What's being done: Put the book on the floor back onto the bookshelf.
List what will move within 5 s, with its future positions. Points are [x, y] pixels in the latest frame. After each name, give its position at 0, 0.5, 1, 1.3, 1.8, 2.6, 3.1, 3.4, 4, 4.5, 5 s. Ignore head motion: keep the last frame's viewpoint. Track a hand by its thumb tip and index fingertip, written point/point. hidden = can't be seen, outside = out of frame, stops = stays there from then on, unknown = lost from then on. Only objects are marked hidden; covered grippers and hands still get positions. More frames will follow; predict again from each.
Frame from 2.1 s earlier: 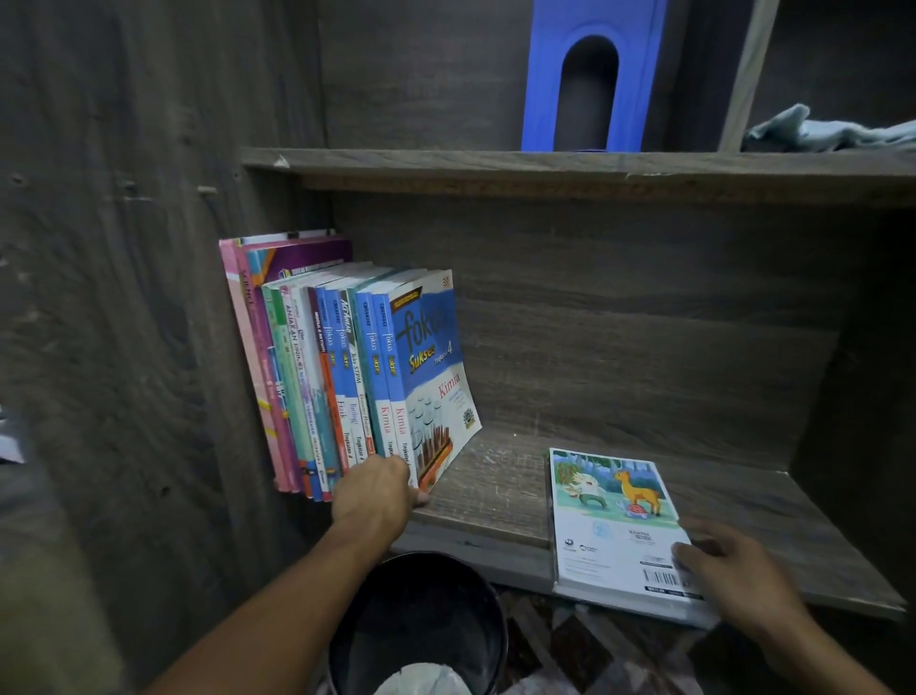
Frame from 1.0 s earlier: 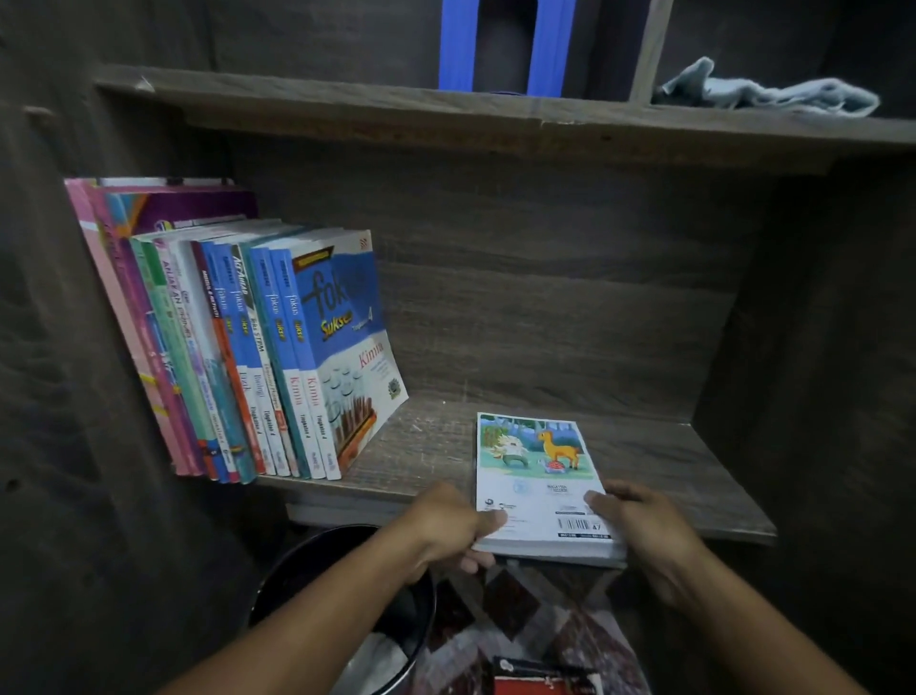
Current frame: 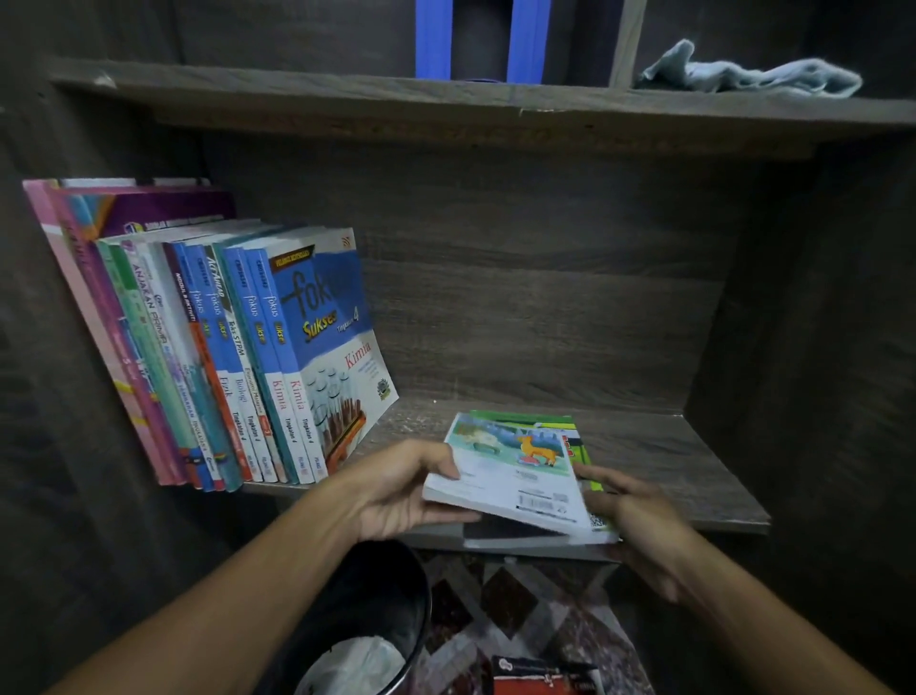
cartoon book with yellow front and white animal back cover: [512, 470] [418, 360] [340, 374] [339, 377] [343, 370] [343, 370] [343, 370] [343, 370] hidden hidden [305, 357]
green Concise book: [572, 466] [528, 481] [530, 482] [530, 480] [531, 477] [527, 439] [394, 349] [357, 356] [350, 366] [334, 358] [361, 403]
left hand: [459, 477]/[487, 473] [412, 392]/[414, 356] [352, 428]/[344, 423] [345, 445]/[311, 475] [400, 467]/[383, 506] [499, 463]/[498, 454] [384, 332]/[385, 326] [355, 379]/[354, 365] [288, 326]/[299, 311] [319, 326]/[307, 291] [325, 383]/[301, 364]
right hand: [576, 499]/[563, 471] [572, 498]/[562, 472] [571, 499]/[562, 472] [570, 500]/[562, 471] [572, 501]/[567, 467] [576, 476]/[572, 430] [408, 424]/[410, 376] [353, 449]/[363, 395] [327, 451]/[361, 390] [334, 355]/[337, 285] [339, 373]/[315, 324]

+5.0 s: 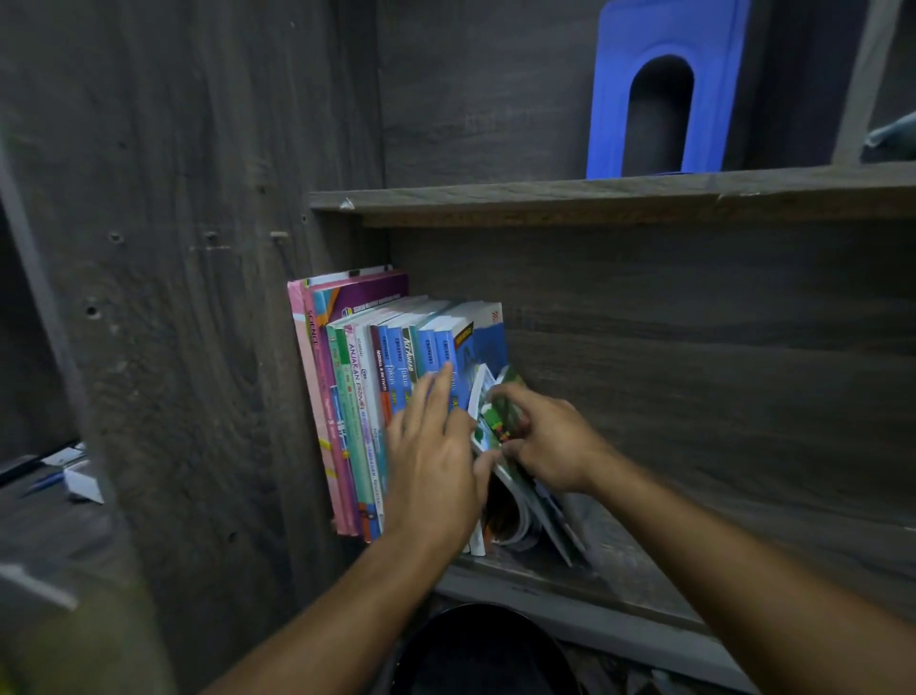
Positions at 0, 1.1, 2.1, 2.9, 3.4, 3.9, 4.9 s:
cartoon book with yellow front and white animal back cover: [479, 430] [511, 459] [435, 394] [474, 400] [629, 409] [515, 420] [515, 423]
green Concise book: [530, 480] [586, 489] [492, 430] stops
left hand: [495, 456]/[475, 437] [518, 415]/[496, 362] [395, 360]/[399, 274] [409, 338]/[397, 273] [484, 415]/[476, 358] [476, 404]/[475, 372] [456, 445]/[421, 337]
right hand: [504, 446]/[483, 396] [532, 412]/[519, 391] [496, 394]/[484, 360] [533, 408]/[538, 393] [623, 415]/[639, 414] [492, 504]/[506, 468] [492, 478]/[494, 457]

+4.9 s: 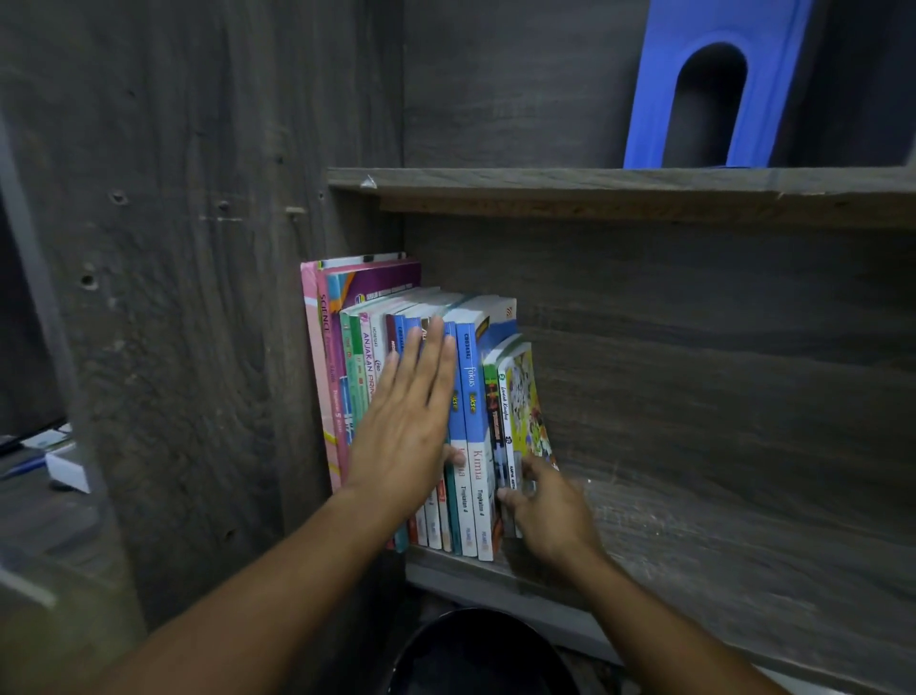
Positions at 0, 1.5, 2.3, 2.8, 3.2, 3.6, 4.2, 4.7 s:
cartoon book with yellow front and white animal back cover: [522, 423] [523, 429] [550, 512] stops
left hand: [469, 445]/[442, 329] [483, 504]/[482, 425] outside/[778, 663] outside outside outside outside outside
right hand: [504, 480]/[505, 458] [518, 513]/[525, 424] outside/[893, 691] outside outside outside outside outside

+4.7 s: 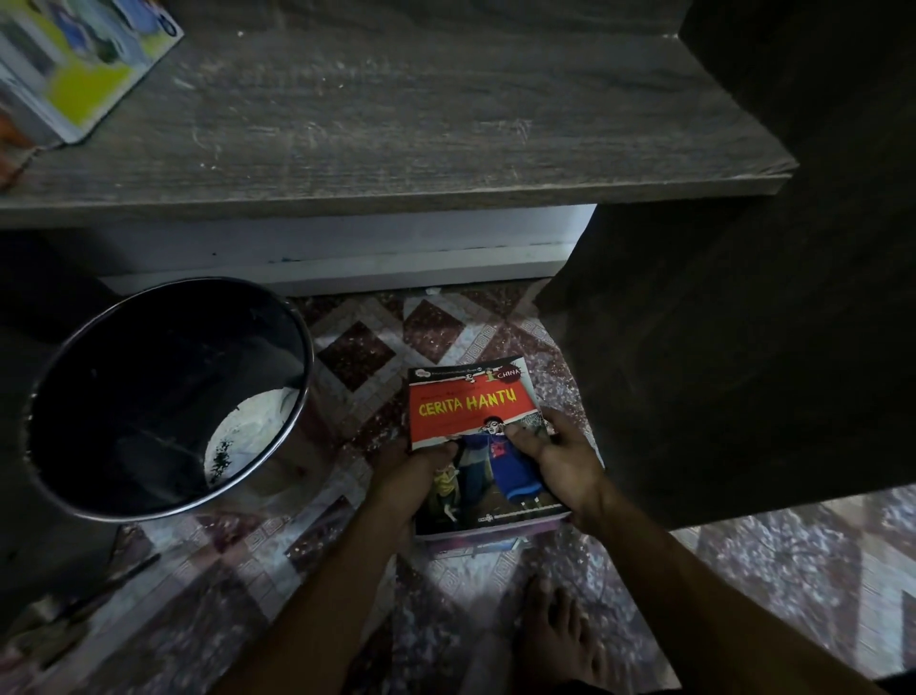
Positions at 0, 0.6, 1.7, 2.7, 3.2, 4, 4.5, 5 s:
red and black Cerita Hantu book: [479, 444] [498, 456] outside outside hidden hidden hidden outside
blue Bahasa Melayu book: hidden hidden hidden hidden [460, 110] [466, 59] [475, 66] [478, 68]
left hand: [460, 447]/[455, 435] [458, 430]/[455, 400] [466, 59]/[452, 23] [449, 67]/[406, 90] outside outside [60, 52]/outside [56, 48]/[33, 105]
right hand: [509, 430]/[523, 407] [533, 415]/[537, 377] outside [555, 53]/[564, 58] [580, 81]/[560, 40] [571, 95]/[563, 53] [571, 112]/[564, 59] [555, 115]/[559, 59]

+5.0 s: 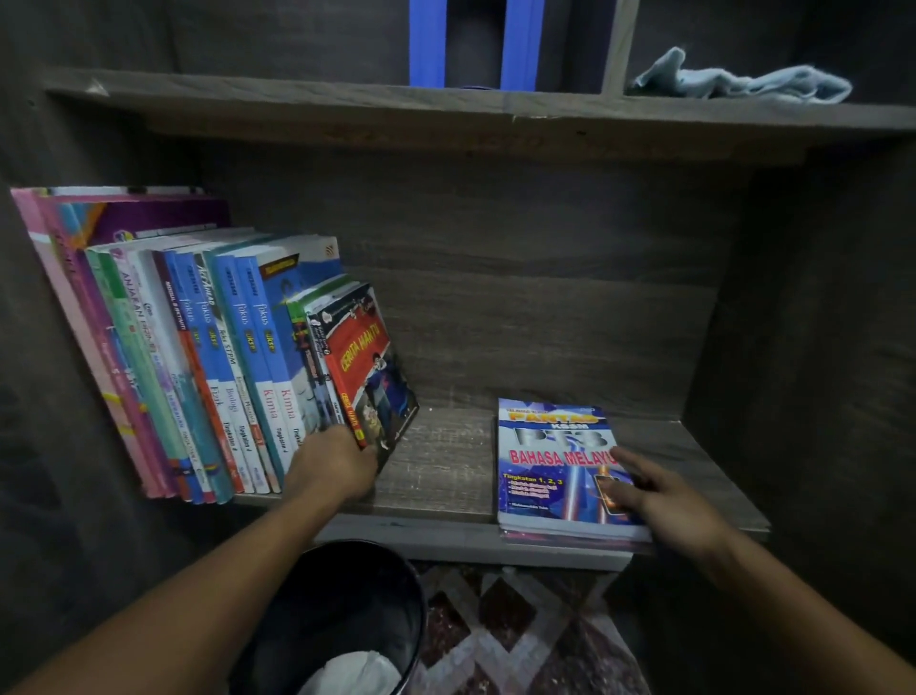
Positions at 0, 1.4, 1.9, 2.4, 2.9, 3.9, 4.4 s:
red and black Cerita Hantu book: [366, 375] [336, 382] stops
blue Bahasa Melayu book: [561, 464] [567, 462] [548, 459] [524, 502] [464, 402] [374, 378] [349, 377]
colourful Newsflash comic book: hidden hidden [607, 453] [592, 470] [562, 495] [553, 489] [552, 484]
left hand: [374, 437]/[351, 455] [560, 479]/[520, 503] [501, 468]/[503, 473] [494, 498]/[485, 519] [436, 416]/[424, 388] [385, 437]/[341, 417] [484, 501]/[447, 535]
right hand: [602, 482]/[603, 449] [596, 475]/[596, 460] [609, 478]/[594, 458] [595, 508]/[596, 466] [594, 517]/[593, 478] [599, 514]/[595, 476] [592, 518]/[592, 481]

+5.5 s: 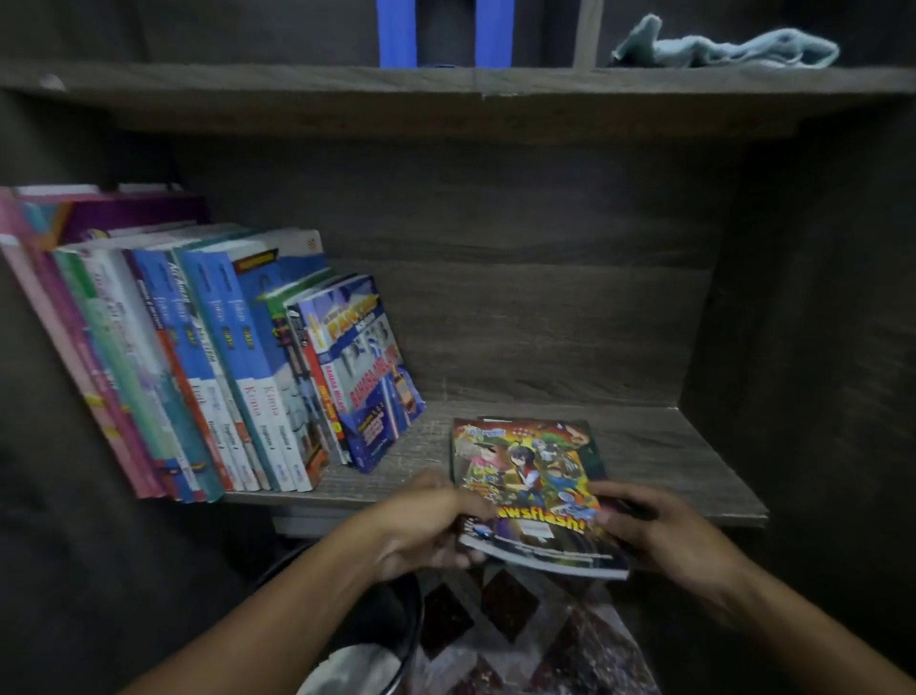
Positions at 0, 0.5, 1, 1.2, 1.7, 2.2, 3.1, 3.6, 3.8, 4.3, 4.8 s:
colourful Newsflash comic book: [530, 492] [396, 375] [363, 363] [362, 363] [367, 359] [376, 354] stops
dark Thailand ghost story book: [590, 459] [547, 488] [544, 486] [543, 486] [544, 487] [547, 487] [546, 396] [482, 377] [418, 381] [382, 364] [374, 348]
left hand: [498, 511]/[495, 522] [420, 420]/[414, 391] [374, 420]/[368, 452] [384, 425]/[364, 454] [394, 431]/[391, 456] [500, 518]/[483, 526] [492, 395]/[484, 385] [464, 322]/[460, 331] [402, 316]/[401, 321] [360, 411]/[351, 411] [342, 393]/[343, 381]
right hand: [597, 514]/[583, 491] [603, 527]/[589, 495] [606, 527]/[589, 493] [606, 528]/[589, 492] [601, 530]/[585, 493] [607, 524]/[602, 480] [625, 404]/[607, 400] [439, 463]/[494, 383] [389, 462]/[435, 393] [378, 459]/[394, 400] [362, 453]/[379, 393]

